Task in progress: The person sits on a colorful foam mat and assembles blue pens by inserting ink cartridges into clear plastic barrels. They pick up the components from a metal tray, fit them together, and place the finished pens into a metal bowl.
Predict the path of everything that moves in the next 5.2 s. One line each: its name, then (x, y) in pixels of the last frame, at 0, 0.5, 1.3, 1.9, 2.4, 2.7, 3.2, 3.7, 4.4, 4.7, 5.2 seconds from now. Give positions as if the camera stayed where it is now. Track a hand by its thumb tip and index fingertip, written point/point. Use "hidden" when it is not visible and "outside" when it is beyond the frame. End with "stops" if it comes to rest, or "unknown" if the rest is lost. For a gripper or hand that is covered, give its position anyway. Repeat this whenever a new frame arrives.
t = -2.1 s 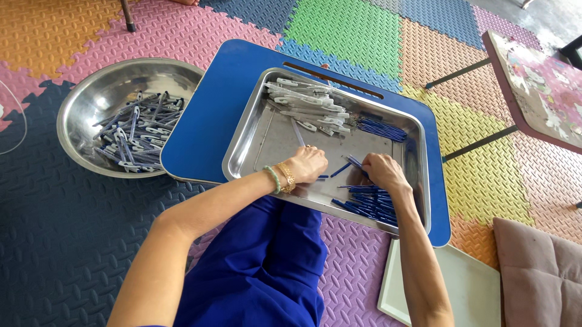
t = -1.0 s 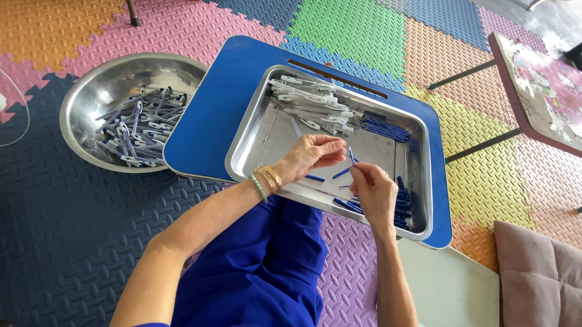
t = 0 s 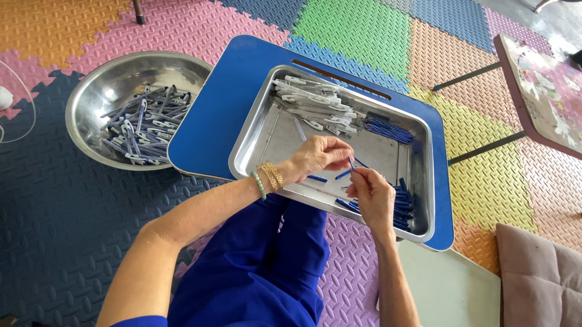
blue ink cartridge: (353, 169) (351, 156) (345, 163) stops
bunch of clear pen barrels: (312, 100) (312, 100) (317, 118) (306, 119) (202, 28) outside outside (142, 11) (133, 6) stops
bunch of blue ink cartridges: (387, 129) (387, 129) (380, 134) (383, 135) (321, 77) (187, 27) (180, 38) stops
bunch of small metal springs: hidden hidden hidden hidden hidden hidden hidden hidden hidden (365, 137) (367, 118)
bunch of blue pen plungers: (401, 205) (401, 205) (401, 205) (401, 205) (401, 205) (401, 205) (401, 205) (383, 207) (389, 201) (390, 191) (395, 177)
left hand: (352, 151)/(354, 150) (315, 110)/(318, 98) (298, 127)/(305, 118) (300, 119)/(303, 121) unknown
right hand: (357, 174)/(353, 171) (349, 157)/(345, 152) (388, 150)/(387, 142) (395, 150)/(394, 144) (330, 92)/(330, 95) (212, 32)/(201, 26) (263, 63)/(259, 46) (376, 228)/(382, 203) (385, 206)/(392, 200) (387, 199)/(392, 194) (392, 184)/(395, 184)

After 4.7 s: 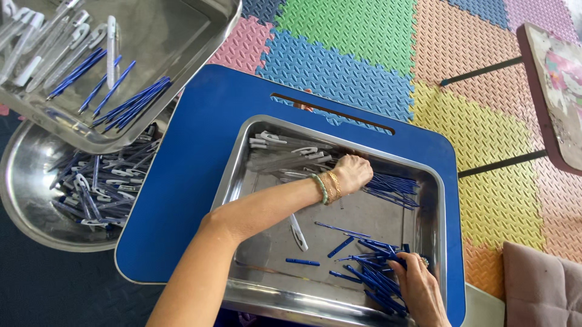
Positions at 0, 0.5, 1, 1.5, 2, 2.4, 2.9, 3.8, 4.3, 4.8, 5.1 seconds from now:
clear pen barrel with white clip: (296, 227) (296, 227) (296, 227) (296, 227) (296, 227) (296, 227) (284, 191) (274, 216) (307, 229) (312, 256) (318, 260)
blue ink cartridge: (341, 230) (341, 230) (341, 230) (341, 230) (341, 230) (341, 230) (341, 230) (344, 232) (357, 247) (366, 285) (374, 301)
bunch of small metal springs: (366, 174) (367, 164) (351, 142) (197, 25) (151, 13) hidden hidden hidden hidden hidden hidden
bunch of blue pen plungers: (397, 262) (403, 245) (395, 226) (263, 77) (185, 42) outside hidden hidden hidden hidden hidden
left hand: (355, 173)/(357, 177) (363, 163)/(367, 167) (362, 141)/(365, 136) (201, 20)/(204, 16) (136, 13)/(128, 14) (154, 13)/outside (285, 176)/(287, 174) (330, 227)/(330, 221) (329, 244)/(339, 229) (335, 280)/(349, 262) (336, 286)/(354, 267)
right hand: (393, 265)/(398, 255) (398, 248)/(401, 242) (390, 227)/(394, 223) (244, 54)/(256, 76) (180, 8)/(186, 17) (238, 30)/(241, 16) (344, 200)/(345, 186) (342, 226)/(344, 221) (368, 251)/(369, 246) (379, 286)/(382, 280) (397, 301)/(398, 293)

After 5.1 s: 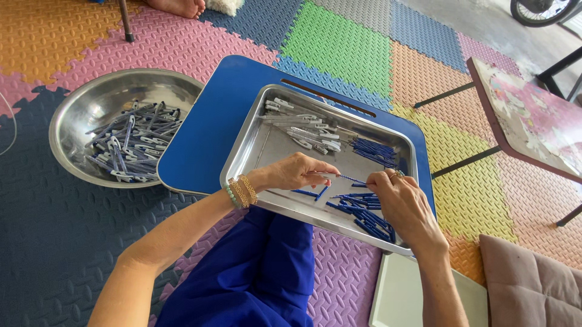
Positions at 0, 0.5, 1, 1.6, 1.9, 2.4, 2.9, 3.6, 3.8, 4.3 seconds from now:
clear pen barrel with white clip: (311, 174) (304, 177) (311, 190) (285, 199) (280, 203) (285, 224) (287, 230) (286, 229) (289, 229) (292, 226)
blue pen plunger: (321, 193) (321, 193) (323, 193) (324, 192) (334, 190) (333, 222) (334, 222) (334, 219) (335, 221) hidden
left hand: (325, 183)/(339, 171) (322, 184)/(337, 172) (328, 196)/(344, 181) (305, 191)/(316, 176) (303, 207)/(311, 192) (309, 230)/(318, 218) (309, 236)/(320, 220) (309, 236)/(311, 234) (311, 236)/(318, 226) (313, 231)/(320, 222)
right hand: (371, 187)/(372, 185) (361, 186)/(361, 186) (340, 182)/(332, 170) (330, 194)/(324, 186) (337, 201)/(335, 194) (345, 227)/(340, 219) (339, 224)/(341, 215) (336, 221)/(334, 212) (330, 222)/(333, 216) (323, 226)/(319, 218)

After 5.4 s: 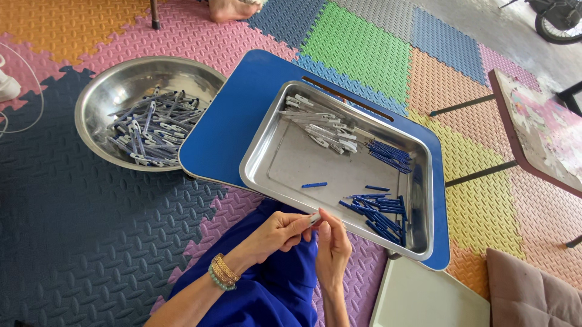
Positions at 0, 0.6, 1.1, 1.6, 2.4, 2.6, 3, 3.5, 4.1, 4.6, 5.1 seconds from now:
clear pen barrel with white clip: (300, 227) (288, 217) (156, 122) stops
blue ink cartridge: hidden hidden hidden hidden hidden hidden hidden (378, 212) (366, 195) (361, 195) (361, 195)
clear pen barrel with white clip: hidden hidden hidden hidden (322, 147) (319, 160) stops
left hand: (312, 219)/(307, 242) (289, 215)/(297, 224) (161, 128)/(161, 122) (222, 98)/(225, 85) (335, 162)/(334, 161) (337, 172)/(335, 165) (349, 160)/(347, 162) (349, 168)/(349, 166) (345, 185)/(352, 185) (347, 188)/(355, 190) (350, 190)/(360, 186)
right hand: (325, 226)/(320, 213) (348, 232)/(345, 220) (384, 215)/(383, 211) (383, 221)/(382, 214) (385, 219)/(384, 213) (380, 218)/(379, 214) (375, 217)/(376, 213) (374, 217)/(374, 216) (373, 204)/(372, 198) (371, 204)/(370, 200) (367, 201)/(365, 195)

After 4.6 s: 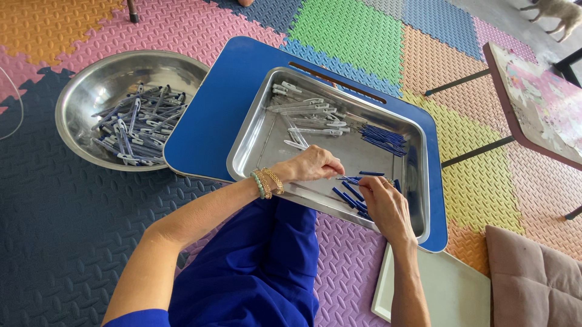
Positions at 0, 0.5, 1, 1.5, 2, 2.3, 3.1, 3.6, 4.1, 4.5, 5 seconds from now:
blue pen plunger: (308, 175) (308, 175) (308, 175) (308, 175) (308, 175) (308, 175) (308, 175) (310, 176) (350, 177) (358, 168) (376, 168)
clear pen barrel with white clip: (296, 145) (296, 145) (296, 145) (315, 157) (322, 159) (331, 168) (320, 147) (308, 147) (318, 160) (319, 157) (326, 165)
left hand: (336, 174)/(345, 175) (339, 175)/(349, 171) (339, 175)/(345, 166) (339, 160)/(339, 158) (331, 166)/(335, 164) (337, 174)/(341, 170) (332, 155)/(339, 147) (322, 150)/(328, 137) (337, 173)/(337, 167) (339, 166)/(336, 169) (336, 174)/(345, 159)
right hand: (361, 189)/(359, 184) (357, 186)/(354, 179) (351, 185)/(349, 180) (364, 190)/(361, 182) (364, 185)/(362, 182) (364, 184)/(361, 181) (369, 164)/(375, 144) (316, 182)/(309, 173) (340, 177)/(340, 169) (372, 172)/(367, 166) (396, 174)/(391, 168)

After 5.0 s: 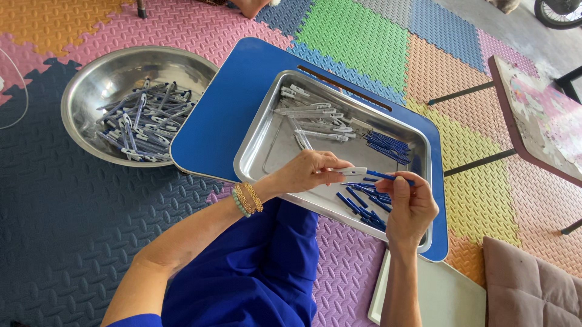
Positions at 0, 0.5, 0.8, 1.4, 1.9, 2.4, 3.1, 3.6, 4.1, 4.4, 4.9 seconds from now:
blue pen plunger: (382, 175) (383, 184) (383, 199) (362, 223) (354, 222) (341, 230) hidden hidden (335, 236) (341, 236) (351, 237)
clear pen barrel with white clip: (340, 171) (342, 181) (341, 196) (323, 226) (318, 226) (315, 231) (309, 234) (312, 240) stops
left hand: (342, 179)/(351, 164) (343, 189)/(353, 174) (341, 204)/(356, 192) (328, 235)/(339, 222) (324, 235)/(335, 222) (318, 236)/(330, 222) (319, 237)/(327, 234) (322, 249)/(334, 235) (318, 246)/(330, 235) (321, 247)/(332, 230) (318, 247)/(328, 243)
right hand: (402, 182)/(398, 176) (396, 185)/(390, 178) (387, 198)/(384, 191) (362, 221)/(369, 210) (349, 225)/(365, 218) (346, 229)/(342, 225) (332, 239)/(335, 233) (342, 235)/(337, 234) (341, 236)/(341, 229) (335, 239)/(335, 232) (377, 232)/(369, 229)

